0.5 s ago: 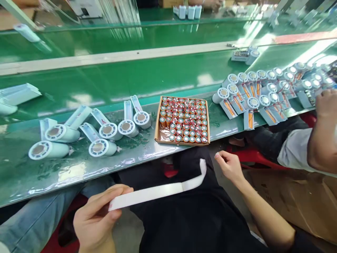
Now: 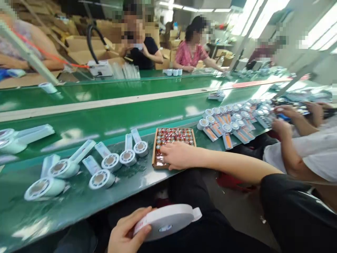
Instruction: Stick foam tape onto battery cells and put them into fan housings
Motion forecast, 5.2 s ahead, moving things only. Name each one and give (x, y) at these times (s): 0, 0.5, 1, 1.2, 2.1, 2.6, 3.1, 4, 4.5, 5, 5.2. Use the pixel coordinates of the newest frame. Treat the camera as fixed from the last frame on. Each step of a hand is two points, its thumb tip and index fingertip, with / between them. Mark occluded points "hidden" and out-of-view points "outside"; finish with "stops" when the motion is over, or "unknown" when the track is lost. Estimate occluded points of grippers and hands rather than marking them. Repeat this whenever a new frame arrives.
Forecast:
white foam tape roll: (164, 222) (172, 220) (193, 218) (192, 219) (170, 159) (162, 162) (162, 162) (162, 162) (163, 161) (120, 174) (124, 178)
orange battery cell: hidden (196, 146) (209, 188) (203, 193) (238, 142) (238, 157) (167, 98) (170, 112) (172, 120) stops
light blue fan housing: (140, 145) (140, 145) (140, 145) (140, 145) (140, 145) (144, 136) (152, 119) (154, 118) (165, 117) stops
left hand: (152, 223)/(150, 210) (169, 209)/(167, 200) (200, 205)/(200, 200) (202, 203)/(200, 205) (166, 135)/(162, 130) (151, 141)/(143, 146) (148, 123)/(149, 122) (157, 112)/(157, 110) (167, 184)/(166, 163) (141, 190)/(124, 177) (145, 195)/(125, 182)
right hand: (169, 169)/(167, 161) (185, 145)/(177, 140) (205, 201)/(202, 193) (202, 203)/(201, 199) (235, 145)/(239, 137) (237, 159)/(238, 157) (170, 108)/(171, 101) (156, 121)/(157, 121) (180, 146)/(187, 145) (188, 240)/(191, 225) (168, 161)/(169, 158)

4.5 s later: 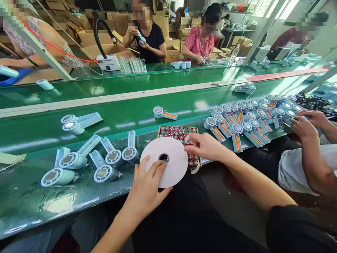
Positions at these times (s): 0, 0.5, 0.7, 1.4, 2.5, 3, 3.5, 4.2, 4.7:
white foam tape roll: (164, 161) (119, 172) (123, 177) (139, 179) (174, 152) (170, 152) (170, 152) (170, 152) (156, 159)
orange battery cell: hidden hidden hidden (187, 147) (233, 141) (237, 136) (166, 109) (167, 112) (187, 110)
light blue fan housing: (130, 152) (130, 152) (130, 152) (130, 152) (130, 152) (148, 122) (158, 116) (162, 111) (178, 108)
left hand: (167, 185)/(166, 164) (140, 189)/(123, 175) (143, 195)/(124, 181) (143, 201)/(143, 185) (169, 165)/(164, 143) (146, 134)/(146, 129) (157, 114)/(157, 115) (164, 110)/(165, 109) (161, 177)/(156, 160)
right hand: (182, 147)/(189, 146) (184, 245)/(189, 229) (168, 162)/(170, 159) (185, 146)/(185, 136) (233, 143)/(241, 133) (234, 137)/(243, 129) (165, 111)/(164, 106) (168, 114)/(166, 110) (182, 196)/(180, 191)

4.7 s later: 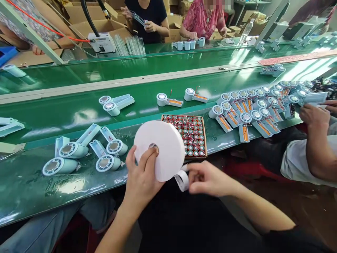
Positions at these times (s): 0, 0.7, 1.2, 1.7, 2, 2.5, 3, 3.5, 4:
white foam tape roll: (158, 150) (133, 170) (138, 172) (151, 162) (168, 163) (188, 180) (172, 142) stops
orange battery cell: hidden hidden (174, 128) (179, 148) (189, 143) (229, 126) (230, 133) (190, 98) (164, 107)
light blue fan housing: (115, 107) (115, 107) (115, 107) (115, 107) (115, 107) (115, 107) (141, 95) (157, 107) (160, 106)
left hand: (164, 167)/(159, 150) (144, 187)/(135, 174) (132, 193)/(141, 173) (140, 181)/(157, 168) (161, 182)/(174, 166) (183, 196)/(192, 179) (150, 103)/(149, 105) (158, 107)/(155, 105) (161, 102)/(157, 100)
right hand: (188, 187)/(185, 181) (163, 142)/(167, 133) (181, 134)/(185, 130) (183, 157)/(179, 141) (198, 147)/(194, 129) (241, 128)/(242, 122) (235, 132)/(239, 124) (190, 93)/(190, 83) (165, 108)/(162, 107)

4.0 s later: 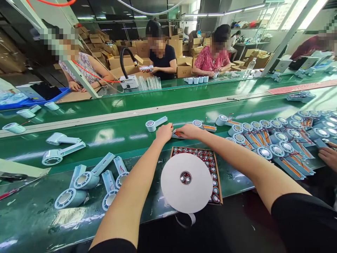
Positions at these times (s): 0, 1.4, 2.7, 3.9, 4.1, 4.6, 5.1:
white foam tape roll: (186, 181) (135, 200) (169, 203) (213, 203) (194, 168) (194, 173) (194, 173)
orange battery cell: (177, 134) (198, 127) stops
orange battery cell: hidden hidden (235, 224) (287, 156) (307, 145) (290, 171) (190, 121)
light blue fan housing: (174, 134) (187, 125) stops
light blue fan housing: (154, 124) (154, 124) (154, 124) (154, 124) (154, 124) (186, 114) (175, 131)
left hand: (175, 131)/(171, 129) (146, 229)/(134, 206) (155, 228)/(174, 213) (199, 217)/(224, 210) (188, 198)/(199, 174) (186, 124)/(184, 116) (171, 134)/(172, 133)
right hand: (179, 137)/(176, 136) (180, 189)/(185, 183) (196, 182)/(203, 180) (283, 156)/(292, 152) (305, 147)/(315, 141) (286, 173)/(305, 166) (191, 126)/(190, 116)

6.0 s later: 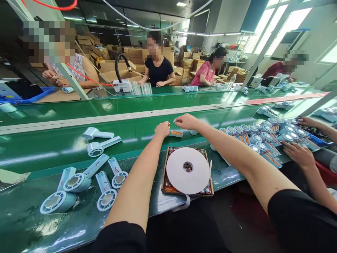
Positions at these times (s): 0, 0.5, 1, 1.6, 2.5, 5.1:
white foam tape roll: (188, 169) (187, 171) (139, 175) (147, 196) (147, 203) (182, 171)
orange battery cell: hidden hidden hidden hidden (182, 173) (187, 126)
light blue fan housing: (172, 132) (175, 132) (175, 133) (206, 125) stops
left hand: (174, 129)/(170, 126) (184, 202)/(191, 176) (144, 205)/(137, 181) (150, 221)/(149, 205) (148, 230)/(152, 210) unknown
right hand: (177, 125)/(175, 124) (224, 160)/(220, 156) (178, 137)/(179, 132) (182, 183)/(181, 175) (183, 179)/(177, 167) (186, 129)/(187, 125)

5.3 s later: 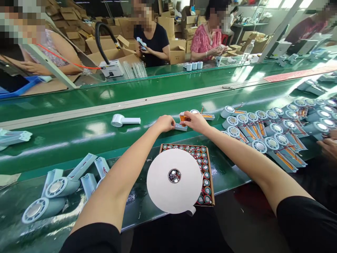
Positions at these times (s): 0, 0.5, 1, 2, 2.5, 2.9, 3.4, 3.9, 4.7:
white foam tape roll: (174, 179) (174, 179) (174, 179) (144, 204) (128, 216) (135, 215) (155, 208) (165, 206) (177, 165)
orange battery cell: (183, 118) (184, 125) (182, 120) (202, 119) stops
orange battery cell: hidden hidden hidden hidden hidden (181, 209) (214, 248) (219, 193) (263, 180)
light blue fan housing: (176, 126) (178, 126) (176, 122) (193, 120) stops
light blue fan housing: (122, 121) (122, 121) (122, 121) (122, 121) (122, 121) (122, 121) (122, 121) (122, 121) (159, 114)
left hand: (174, 128)/(174, 127) (182, 123)/(178, 120) (178, 118)/(177, 114) unknown
right hand: (181, 123)/(182, 118) (183, 129)/(182, 125) (186, 123)/(185, 121) (181, 213)/(178, 202) (182, 191)/(181, 188) (190, 210)/(193, 188) (194, 249)/(201, 216) (221, 197)/(229, 175) (264, 182)/(269, 171)

